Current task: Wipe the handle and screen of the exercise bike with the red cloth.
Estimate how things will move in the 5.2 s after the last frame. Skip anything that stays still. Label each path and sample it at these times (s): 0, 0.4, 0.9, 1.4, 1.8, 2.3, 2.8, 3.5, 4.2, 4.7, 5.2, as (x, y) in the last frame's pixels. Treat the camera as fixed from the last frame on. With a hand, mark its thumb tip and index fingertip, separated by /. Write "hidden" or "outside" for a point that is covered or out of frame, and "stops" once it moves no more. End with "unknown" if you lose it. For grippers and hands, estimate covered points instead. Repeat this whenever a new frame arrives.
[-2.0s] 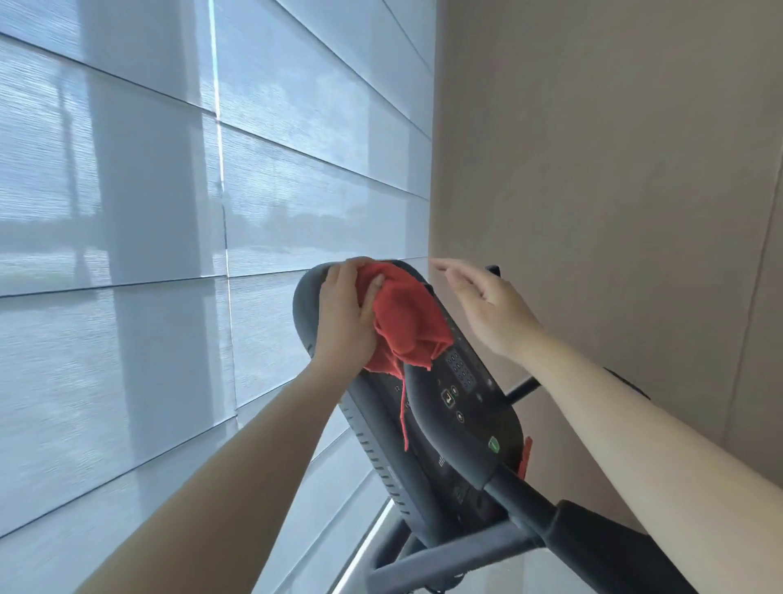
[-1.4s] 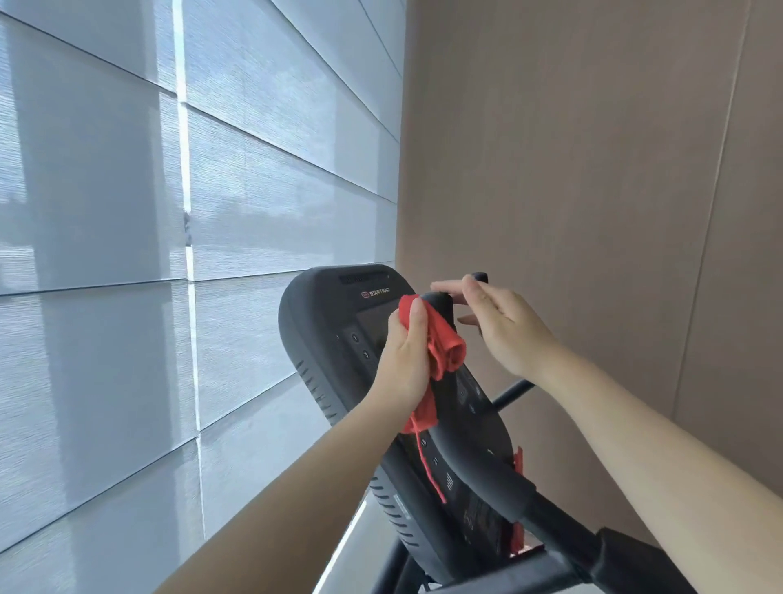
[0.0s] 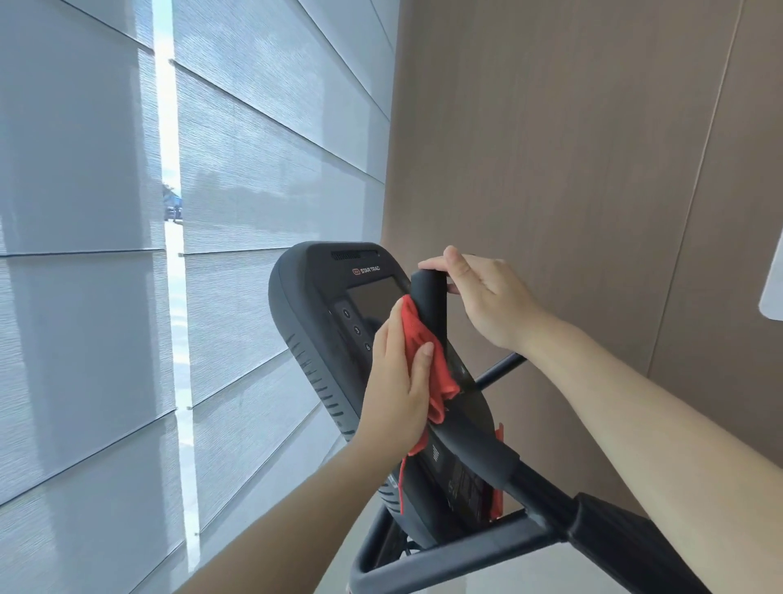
red cloth: (427, 365) (434, 396) (455, 443) (453, 446) (474, 470) (442, 455) (441, 274) (441, 302) (480, 306) (498, 452) (511, 508)
left hand: (429, 340)/(411, 292) (431, 359)/(417, 320) (448, 400)/(416, 360) (448, 400)/(418, 365) (458, 414)/(453, 410) (434, 432)/(405, 389) (450, 257)/(456, 236) (460, 264)/(454, 288) (492, 271)/(499, 274) (631, 531)/(613, 487) (500, 454)/(493, 429)
right hand: (447, 245)/(415, 266) (428, 271)/(408, 268) (435, 280)/(414, 262) (443, 278)/(415, 263) (444, 278)/(415, 264) (459, 265)/(419, 264) (521, 238)/(475, 236) (509, 353)/(467, 358) (631, 421)/(576, 414) (716, 480)/(646, 466) (512, 479)/(508, 466)

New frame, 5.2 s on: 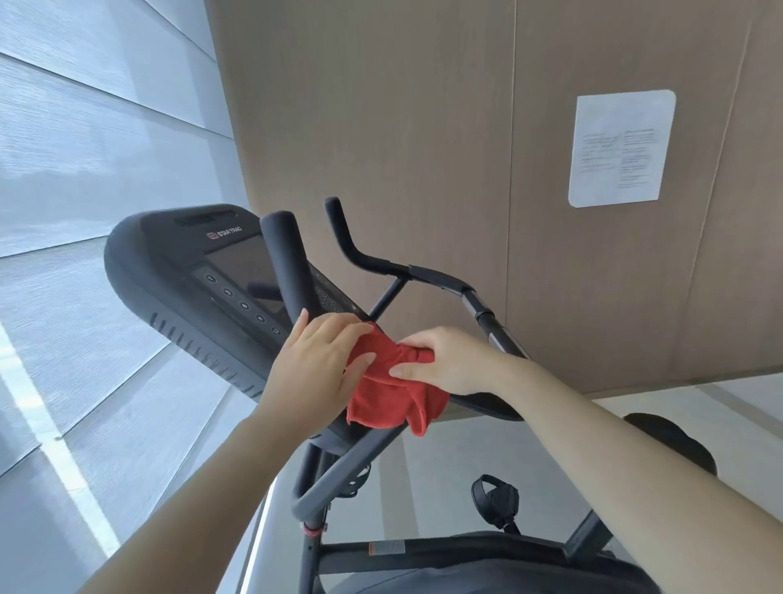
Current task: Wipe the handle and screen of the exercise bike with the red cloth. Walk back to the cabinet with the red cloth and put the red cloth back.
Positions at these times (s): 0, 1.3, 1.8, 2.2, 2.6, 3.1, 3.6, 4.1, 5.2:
red cloth: (391, 389) outside outside outside outside outside outside hidden hidden
left hand: (372, 352)/(368, 337) outside outside outside outside outside outside unknown
right hand: (387, 369)/(386, 362) outside outside outside outside outside outside unknown

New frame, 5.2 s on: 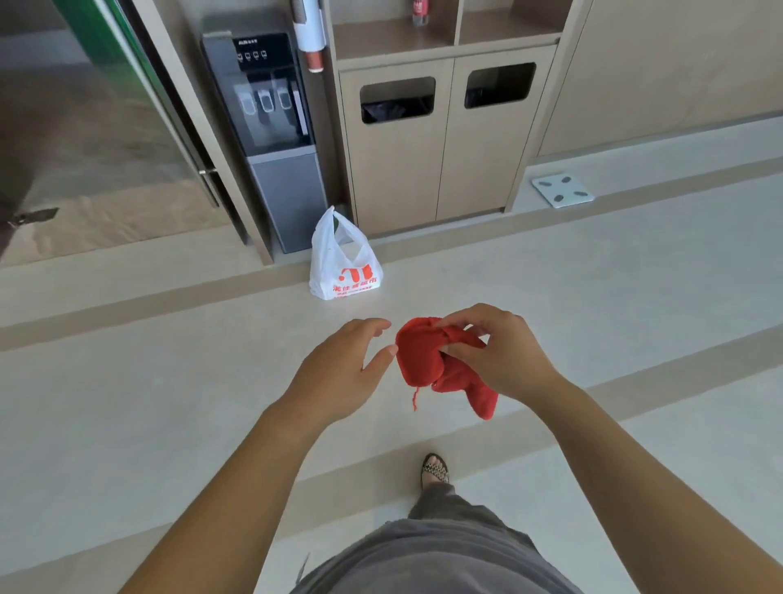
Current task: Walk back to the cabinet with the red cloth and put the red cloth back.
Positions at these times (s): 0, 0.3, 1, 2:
red cloth: (440, 361) (447, 228) (393, 89) outside
left hand: (397, 342)/(394, 315) (418, 202)/(413, 191) (375, 58)/(374, 57) outside
right hand: (447, 347)/(436, 328) (450, 206)/(444, 191) (392, 67)/(389, 58) outside

